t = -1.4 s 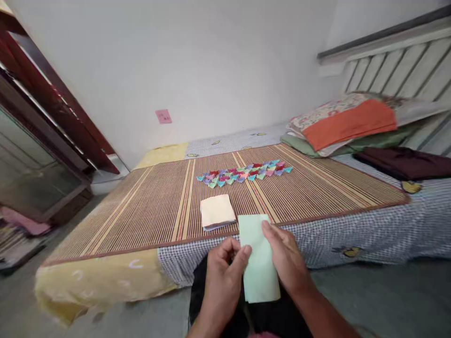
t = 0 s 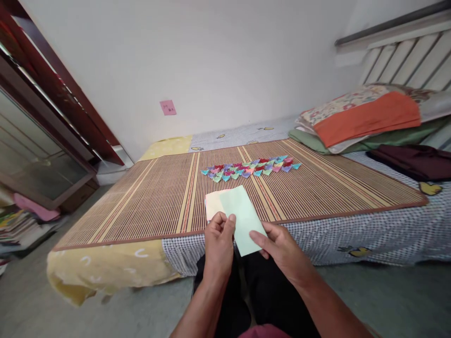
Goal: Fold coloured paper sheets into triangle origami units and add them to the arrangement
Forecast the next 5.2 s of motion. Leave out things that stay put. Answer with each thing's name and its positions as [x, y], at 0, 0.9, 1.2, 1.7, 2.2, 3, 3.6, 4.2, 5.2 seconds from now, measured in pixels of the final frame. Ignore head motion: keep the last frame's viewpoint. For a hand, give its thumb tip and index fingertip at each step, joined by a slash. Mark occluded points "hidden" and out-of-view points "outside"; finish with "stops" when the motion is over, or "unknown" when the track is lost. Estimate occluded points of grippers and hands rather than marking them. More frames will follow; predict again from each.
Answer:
light green paper sheet: [243, 220] [243, 223] [246, 231] [256, 237] [244, 229] [240, 231] [232, 217] [227, 219] [209, 206]
left hand: [235, 214]/[231, 227] [231, 217]/[232, 233] [234, 222]/[236, 236] [253, 225]/[251, 232] [242, 219]/[244, 219] [240, 221]/[236, 231] [220, 213]/[220, 214] [209, 209]/[208, 212] [208, 207]/[211, 224]
right hand: [247, 234]/[246, 237] [239, 238]/[243, 247] [253, 220]/[257, 240] [261, 211]/[258, 226] [245, 219]/[243, 226] [238, 214]/[237, 220] [242, 210]/[242, 209] [238, 214]/[240, 220] [234, 204]/[234, 206]

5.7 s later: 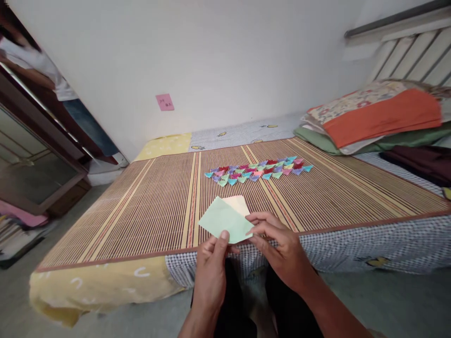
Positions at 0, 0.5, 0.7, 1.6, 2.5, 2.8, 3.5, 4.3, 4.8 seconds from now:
light green paper sheet: [225, 222] [230, 223] [232, 224] [232, 224] [232, 223] [222, 222] [222, 224] [247, 226] [260, 228]
left hand: [228, 231]/[236, 243] [240, 235]/[242, 233] [242, 235]/[242, 233] [239, 230]/[241, 231] [243, 230]/[241, 229] [234, 227]/[231, 229] [236, 230]/[230, 233] [261, 240]/[254, 234] [255, 240]/[258, 247]
right hand: [252, 233]/[248, 240] [251, 228]/[258, 238] [251, 228]/[258, 239] [252, 229]/[258, 240] [251, 227]/[262, 239] [256, 226]/[262, 227] [255, 236]/[253, 249] [257, 234]/[261, 245] [268, 235]/[268, 242]

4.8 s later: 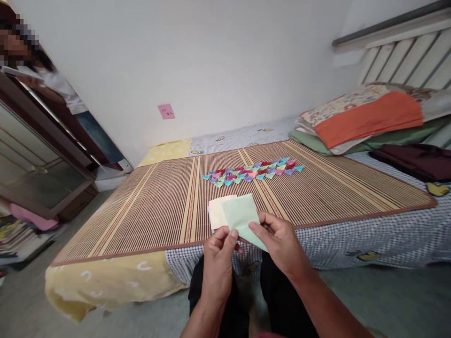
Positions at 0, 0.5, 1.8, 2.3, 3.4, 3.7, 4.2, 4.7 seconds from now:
light green paper sheet: [242, 218] [230, 216] [258, 253] [243, 236] [251, 235] [251, 230] [256, 233] [259, 235]
left hand: [237, 228]/[242, 235] [230, 223]/[228, 229] [248, 237]/[248, 248] [236, 233]/[235, 235] [253, 237]/[248, 232] [256, 239]/[257, 237] [260, 240]/[260, 239] [264, 241]/[264, 246]
right hand: [248, 223]/[250, 230] [260, 216]/[254, 223] [267, 246]/[258, 240] [279, 242]/[266, 228] [277, 244]/[263, 248] [272, 237]/[272, 244] [272, 233]/[279, 249] [271, 234]/[279, 249]

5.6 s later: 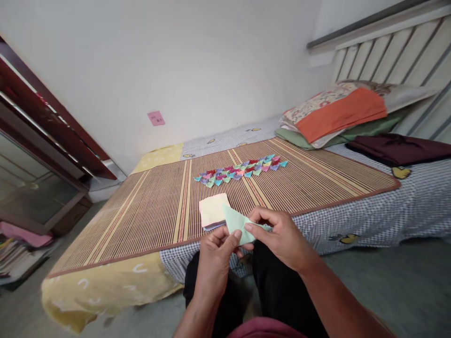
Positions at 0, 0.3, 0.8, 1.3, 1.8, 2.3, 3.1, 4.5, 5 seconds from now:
light green paper sheet: [241, 226] [240, 225] [243, 229] [245, 221] [243, 222] [242, 221] [233, 228] [232, 225] [231, 229]
left hand: [244, 229]/[245, 235] [247, 229]/[245, 233] [250, 233]/[247, 234] [253, 236]/[250, 232] [240, 228]/[247, 235] [232, 227]/[237, 239] [236, 228]/[234, 224] stops
right hand: [247, 223]/[253, 233] [248, 224]/[254, 234] [246, 227]/[242, 223] [250, 219]/[252, 227] [249, 221]/[252, 231] [249, 219]/[252, 228] [241, 227]/[250, 232] [254, 225]/[260, 235] [253, 226]/[257, 234]

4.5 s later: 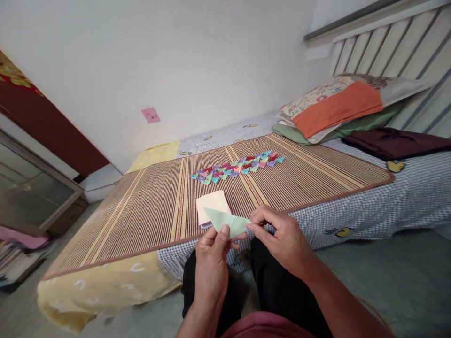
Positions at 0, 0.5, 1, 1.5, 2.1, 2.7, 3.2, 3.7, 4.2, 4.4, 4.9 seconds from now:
light green paper sheet: [228, 223] [227, 227] [230, 228] [230, 226] [234, 230] [232, 230] [228, 228] [231, 225] [235, 222] [239, 223] [242, 227]
left hand: [231, 224]/[234, 223] [232, 224]/[232, 225] [234, 223]/[235, 223] [232, 222]/[230, 222] [235, 225]/[237, 227] [235, 225]/[236, 229] [241, 227]/[238, 225] [230, 220]/[231, 217] [233, 221]/[232, 219] [236, 224]/[235, 233] [239, 228]/[236, 237]
right hand: [250, 222]/[256, 233] [249, 224]/[253, 231] [253, 221]/[257, 225] [268, 213]/[268, 213] [243, 227]/[252, 241] [259, 218]/[258, 223] [260, 212]/[252, 203] [251, 224]/[244, 212] [256, 219]/[253, 215] [258, 214]/[257, 202] [255, 212]/[258, 225]

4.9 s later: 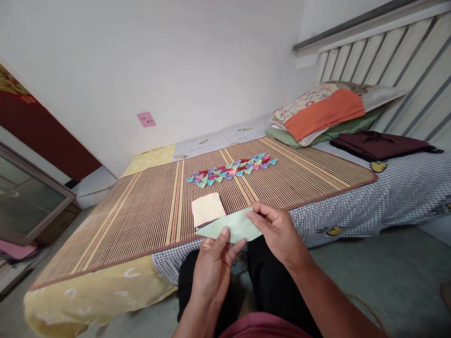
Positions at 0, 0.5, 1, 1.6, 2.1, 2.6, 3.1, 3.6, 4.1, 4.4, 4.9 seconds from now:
light green paper sheet: [234, 226] [228, 223] [226, 221] [230, 222] [227, 222] [228, 224] [225, 225] [224, 225] [219, 227] [221, 227] [219, 222]
left hand: [231, 228]/[229, 236] [227, 226]/[226, 226] [224, 223]/[224, 224] [228, 225]/[228, 225] [233, 222]/[229, 220] [234, 221]/[227, 216] [234, 220]/[220, 204] [234, 220]/[218, 204] [227, 219]/[216, 208] [228, 220]/[214, 205] [225, 216]/[212, 204]
right hand: [246, 212]/[249, 224] [248, 216]/[243, 207] [247, 217]/[239, 212] [249, 215]/[256, 225] [250, 216]/[256, 227] [249, 216]/[255, 226] [247, 217]/[253, 226] [243, 218]/[248, 215] [241, 230]/[251, 239] [233, 229]/[239, 235] [226, 235]/[224, 229]

